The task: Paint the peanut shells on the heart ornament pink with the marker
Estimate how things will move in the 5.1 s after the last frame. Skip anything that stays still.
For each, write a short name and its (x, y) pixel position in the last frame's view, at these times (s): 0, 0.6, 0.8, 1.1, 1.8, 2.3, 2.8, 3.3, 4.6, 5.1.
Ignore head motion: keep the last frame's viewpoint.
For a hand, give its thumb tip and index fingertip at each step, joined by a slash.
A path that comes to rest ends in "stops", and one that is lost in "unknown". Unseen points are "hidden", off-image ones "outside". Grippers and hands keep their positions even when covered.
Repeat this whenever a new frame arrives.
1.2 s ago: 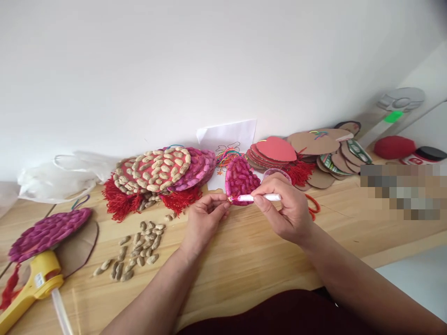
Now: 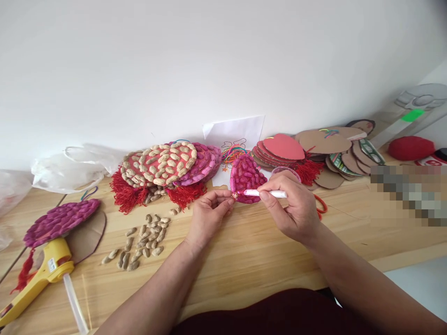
white marker with pink tip: (263, 194) (265, 194) (301, 179) (301, 173) (305, 171) (271, 193) (265, 195) (268, 193) stops
right hand: (262, 195)/(260, 195) (267, 193)/(265, 194) (298, 174)/(299, 179) (300, 165)/(302, 171) (304, 162)/(304, 168) (270, 191)/(269, 192) (262, 195)/(261, 195) (265, 192)/(264, 192) stops

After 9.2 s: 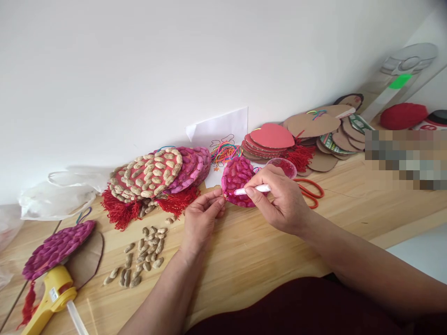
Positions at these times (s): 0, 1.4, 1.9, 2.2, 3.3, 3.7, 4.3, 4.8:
white marker with pink tip: (250, 190) (252, 187) (249, 191) (251, 188) (252, 191) (251, 195) (295, 162) (284, 167)
right hand: (248, 190)/(249, 194) (251, 186)/(252, 191) (248, 189)/(250, 192) (250, 186)/(253, 189) (250, 192)/(249, 194) (248, 197)/(247, 195) (292, 155)/(297, 162) (278, 161)/(285, 166)

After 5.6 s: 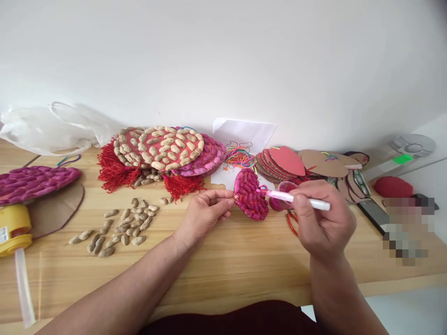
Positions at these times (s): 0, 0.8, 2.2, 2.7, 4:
pink peanut-shell heart ornament: (250, 195) (252, 195) (247, 200) (248, 213) (262, 233)
white marker with pink tip: (296, 199) (274, 213) (277, 201) (276, 201) (287, 187)
left hand: (240, 199)/(235, 195) (243, 204)/(241, 199) (241, 202)/(238, 198) (243, 203)/(239, 198) (258, 235)/(250, 238)
right hand: (298, 197)/(296, 196) (271, 213)/(271, 213) (273, 201)/(274, 198) (268, 193)/(273, 198) (283, 181)/(282, 184)

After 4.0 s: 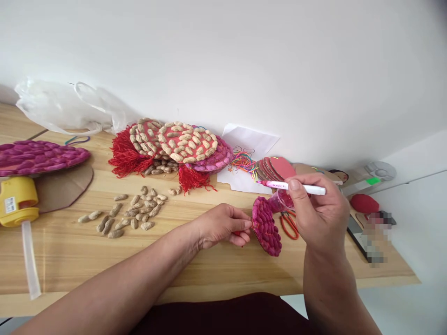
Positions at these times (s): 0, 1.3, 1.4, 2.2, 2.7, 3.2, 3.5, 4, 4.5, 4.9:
pink peanut-shell heart ornament: (265, 226) (248, 191) (250, 192) (241, 188) (239, 187) (240, 188) (241, 188) (244, 187) stops
white marker with pink tip: (293, 187) (295, 194) (293, 195) (288, 211) (279, 211) (280, 210) (277, 210) (277, 209) (282, 207) (284, 203)
left hand: (263, 226)/(254, 230) (262, 205)/(253, 210) (260, 205)/(252, 208) (256, 207)/(251, 205) (253, 206)/(252, 205) (254, 207)/(252, 206) (254, 206)/(252, 205) (253, 206)/(251, 204) stops
right hand: (291, 181)/(289, 184) (294, 193)/(294, 188) (290, 196)/(291, 190) (282, 209)/(283, 206) (272, 208)/(273, 205) (273, 208)/(274, 205) (270, 208)/(271, 205) (270, 207)/(270, 204) (276, 206)/(276, 202) (279, 202)/(279, 200)

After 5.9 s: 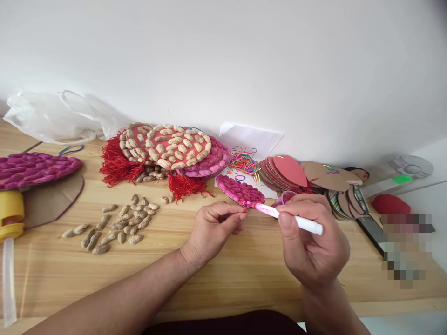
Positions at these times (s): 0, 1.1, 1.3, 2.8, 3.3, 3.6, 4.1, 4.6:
white marker with pink tip: (286, 218) (288, 212) (286, 211) (287, 215) (284, 215) (278, 213) (279, 210) (275, 206)
right hand: (279, 217)/(279, 213) (282, 211)/(283, 209) (281, 212)/(283, 209) (282, 213)/(284, 213) (278, 211)/(281, 214) (275, 209)/(277, 214) (276, 206)/(278, 212) (273, 202)/(274, 207)

